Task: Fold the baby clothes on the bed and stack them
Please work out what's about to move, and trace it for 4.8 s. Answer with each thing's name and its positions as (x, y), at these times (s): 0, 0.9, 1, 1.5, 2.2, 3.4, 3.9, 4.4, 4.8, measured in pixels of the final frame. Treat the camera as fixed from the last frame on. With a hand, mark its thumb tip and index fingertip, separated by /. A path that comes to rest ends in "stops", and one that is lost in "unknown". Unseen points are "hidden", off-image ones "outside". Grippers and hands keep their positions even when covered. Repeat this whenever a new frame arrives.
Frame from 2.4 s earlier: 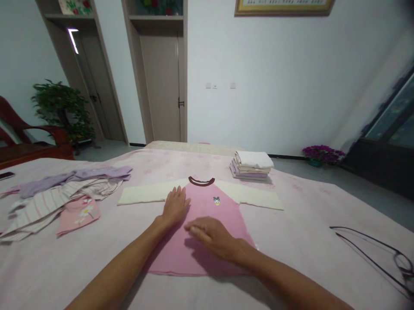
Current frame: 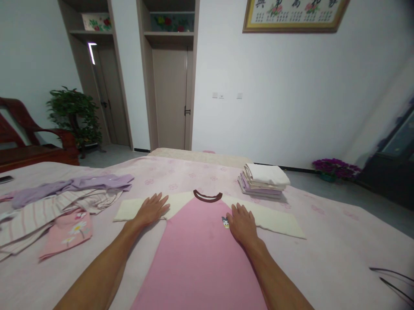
pink baby shirt with cream sleeves: (204, 243) (204, 243) (204, 243) (204, 243) (206, 248) (209, 251) (220, 252) (220, 249) (221, 245)
left hand: (166, 207)/(167, 198) (133, 205)/(130, 200) (130, 206)/(128, 201) (129, 205)/(125, 202) (188, 220)/(191, 206) (159, 275)/(164, 263) (193, 282)/(184, 296) unknown
right hand: (230, 215)/(233, 206) (228, 214)/(231, 204) (228, 215)/(231, 205) (228, 216)/(230, 207) (218, 218)/(214, 215) (213, 194)/(213, 192) (228, 184)/(227, 175) (194, 253)/(187, 252) (184, 270)/(182, 269)

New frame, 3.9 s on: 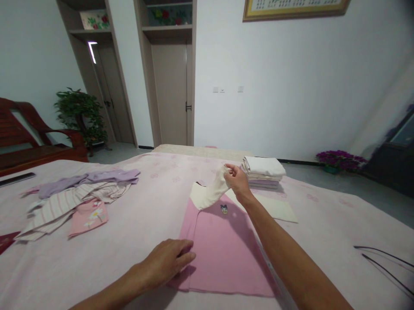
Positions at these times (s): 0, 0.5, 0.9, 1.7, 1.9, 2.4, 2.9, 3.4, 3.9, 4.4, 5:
right hand: (224, 174)/(224, 166) (195, 231)/(188, 230) (187, 244)/(185, 243) (193, 253)/(188, 252) (192, 254)/(188, 253) (192, 251)/(189, 250) (191, 255)/(188, 255) (200, 238)/(192, 232) (200, 229)/(205, 210) (197, 237)/(197, 216) (191, 270)/(183, 237)

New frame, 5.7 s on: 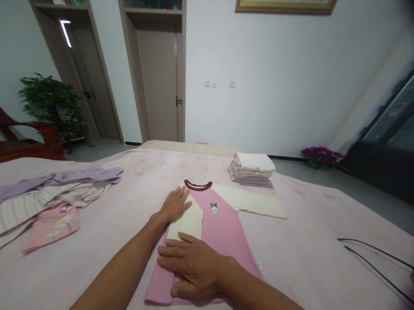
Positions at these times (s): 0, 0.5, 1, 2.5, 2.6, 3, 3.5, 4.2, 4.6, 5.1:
right hand: (171, 302)/(157, 264) (171, 304)/(158, 283) (171, 300)/(160, 282) unknown

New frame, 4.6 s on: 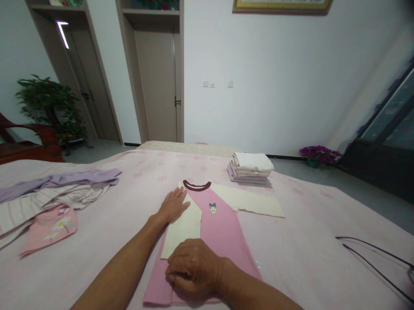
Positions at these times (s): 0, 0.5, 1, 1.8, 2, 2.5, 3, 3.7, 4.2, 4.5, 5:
right hand: (174, 279)/(174, 282) (174, 279)/(173, 281) (173, 278)/(171, 280) (171, 278)/(173, 279) (170, 278)/(173, 279) (169, 278)/(173, 278) (170, 278)/(172, 278) (170, 275)/(171, 276) (172, 265)/(167, 265) (172, 266)/(171, 268) (172, 265)/(171, 267)

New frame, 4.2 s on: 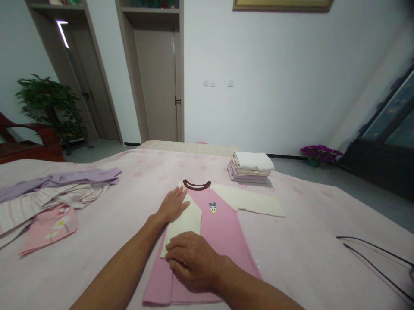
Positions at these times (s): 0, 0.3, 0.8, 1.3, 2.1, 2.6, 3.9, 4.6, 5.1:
left hand: (188, 202)/(186, 191) (188, 202)/(186, 191) (188, 202)/(186, 191) (188, 202)/(186, 191) (188, 202)/(186, 191) (188, 202)/(186, 191) (186, 202)/(185, 194) (193, 231)/(193, 211) (196, 257)/(207, 236)
right hand: (171, 265)/(167, 264) (172, 266)/(170, 267) (171, 265)/(171, 267) (171, 265)/(170, 267) (171, 265)/(169, 266) (171, 264)/(170, 266) (228, 202)/(230, 194) (243, 200)/(247, 192) (265, 198)/(268, 196)

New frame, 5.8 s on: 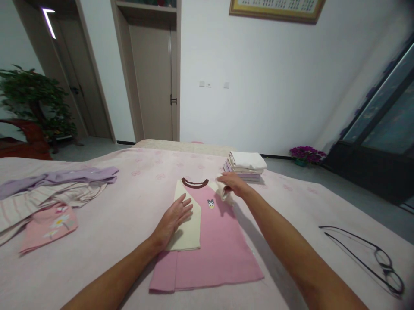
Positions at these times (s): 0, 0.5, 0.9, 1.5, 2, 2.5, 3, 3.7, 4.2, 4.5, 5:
pink baby shirt with cream sleeves: (203, 224) (202, 224) (198, 225) (193, 226) stops
left hand: (182, 205)/(186, 196) (178, 204)/(181, 198) (167, 193)/(170, 186) (165, 191)/(168, 184) (187, 199)/(192, 192) (208, 237)/(216, 232) (209, 248)/(213, 249) (202, 227)/(202, 208) (192, 222)/(198, 212) (188, 220)/(194, 216) (187, 219)/(193, 215)

